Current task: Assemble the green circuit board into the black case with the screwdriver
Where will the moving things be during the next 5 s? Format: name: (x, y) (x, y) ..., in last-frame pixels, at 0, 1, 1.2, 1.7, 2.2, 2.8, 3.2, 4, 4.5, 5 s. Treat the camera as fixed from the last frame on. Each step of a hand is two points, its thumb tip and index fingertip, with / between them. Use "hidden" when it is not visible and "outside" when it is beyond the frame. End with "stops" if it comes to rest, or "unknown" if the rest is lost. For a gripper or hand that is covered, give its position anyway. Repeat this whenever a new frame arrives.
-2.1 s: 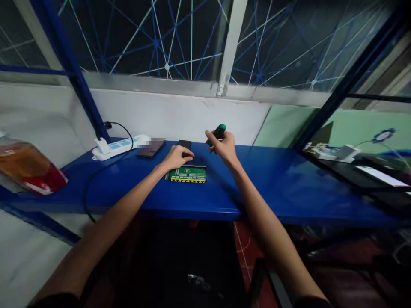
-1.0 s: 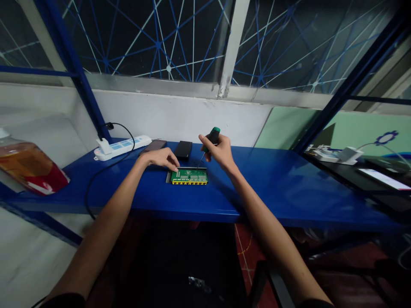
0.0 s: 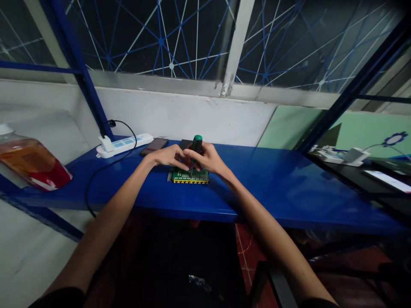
right hand: (186, 151)/(187, 155) (187, 157)/(185, 147) (187, 150)/(187, 140) (186, 153)/(186, 142) (186, 155)/(187, 147) (186, 155)/(185, 150) (186, 156)/(184, 153) (186, 156)/(185, 157) (186, 154)/(185, 154) (187, 154)/(186, 152)

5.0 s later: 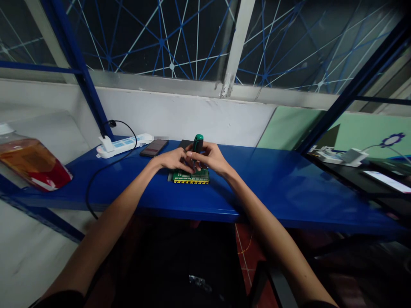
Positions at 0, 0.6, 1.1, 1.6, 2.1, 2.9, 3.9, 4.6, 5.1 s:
green and black screwdriver: (198, 145) (203, 143) (199, 145) (196, 145) (209, 140) (213, 138) (206, 142) (204, 143) (199, 144)
left hand: (193, 174)/(196, 172) (191, 172)/(194, 169) (192, 174)/(194, 172) (193, 175)/(195, 170) (192, 170)/(192, 168) (178, 167)/(180, 165) (190, 173)/(189, 173) (190, 173)/(189, 173) (190, 172)/(190, 170)
right hand: (188, 154)/(187, 152) (192, 148)/(192, 150) (188, 152)/(188, 153) (186, 154)/(187, 154) (196, 142)/(197, 146) (199, 139)/(203, 145) (195, 143)/(206, 154) (193, 144)/(206, 155) (190, 149)/(197, 153)

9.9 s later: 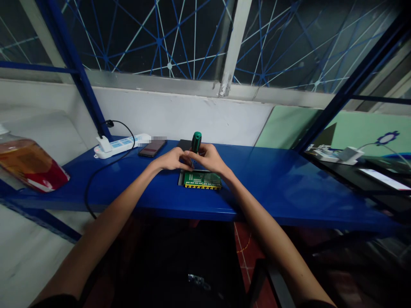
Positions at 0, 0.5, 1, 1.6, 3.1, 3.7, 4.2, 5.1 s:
green and black screwdriver: (196, 144) (195, 142) (202, 137) (212, 132) (222, 159) (229, 160) (237, 160) (237, 160)
green circuit board with yellow ports: (202, 180) (202, 180) (202, 180) (202, 180) (200, 157) (193, 147) (194, 141) (194, 149)
left hand: (191, 170)/(192, 170) (193, 170)/(192, 170) (192, 170)/(191, 169) (183, 159)/(186, 159) (194, 166)/(196, 150) (188, 153)/(188, 139) (185, 148)/(183, 131) (184, 134)/(173, 150)
right hand: (187, 152)/(191, 157) (188, 151)/(197, 156) (193, 144)/(200, 151) (202, 137)/(208, 146) (218, 142)/(224, 151) (201, 153)/(206, 138) (202, 149)/(210, 136) (210, 139)/(216, 158)

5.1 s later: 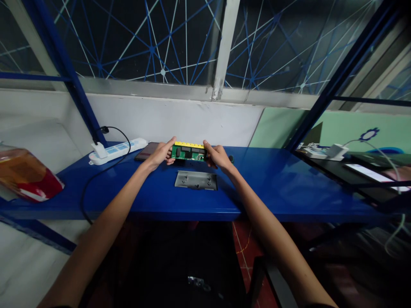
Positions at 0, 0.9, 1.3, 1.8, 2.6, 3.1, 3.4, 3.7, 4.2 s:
green and black screwdriver: (231, 159) (231, 159) (231, 159) (231, 159) (231, 159) (231, 159) (231, 159) (231, 162) (220, 135)
green circuit board with yellow ports: (189, 151) (193, 152) (199, 160) (199, 177) (198, 181) stops
left hand: (178, 138)/(169, 154) (179, 143)/(178, 157) (186, 168)/(190, 157) (184, 186)/(189, 170) (184, 191)/(189, 173) (185, 191)/(190, 174) (188, 172)/(190, 166) (183, 160)/(187, 161) (176, 163)/(180, 161)
right hand: (204, 141)/(210, 159) (203, 142)/(211, 158) (212, 162)/(210, 150) (214, 185)/(214, 172) (213, 192)/(209, 174) (212, 190)/(209, 176) (219, 156)/(222, 156) (222, 160)/(231, 156) (218, 133)/(222, 131)

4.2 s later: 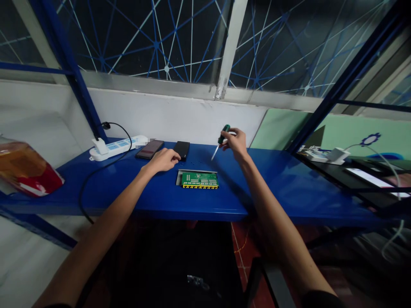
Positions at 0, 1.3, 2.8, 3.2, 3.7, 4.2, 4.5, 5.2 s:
green and black screwdriver: (223, 135) (205, 141) (219, 136) (211, 143) (205, 147) (205, 147) (205, 147) (210, 150)
left hand: (177, 162)/(181, 160) (183, 162)/(180, 159) (188, 165)/(190, 155) (192, 180)/(194, 167) stops
right hand: (220, 133)/(224, 131) (199, 140)/(207, 136) (213, 133)/(219, 126) (205, 144)/(208, 132) (200, 149)/(201, 138) stops

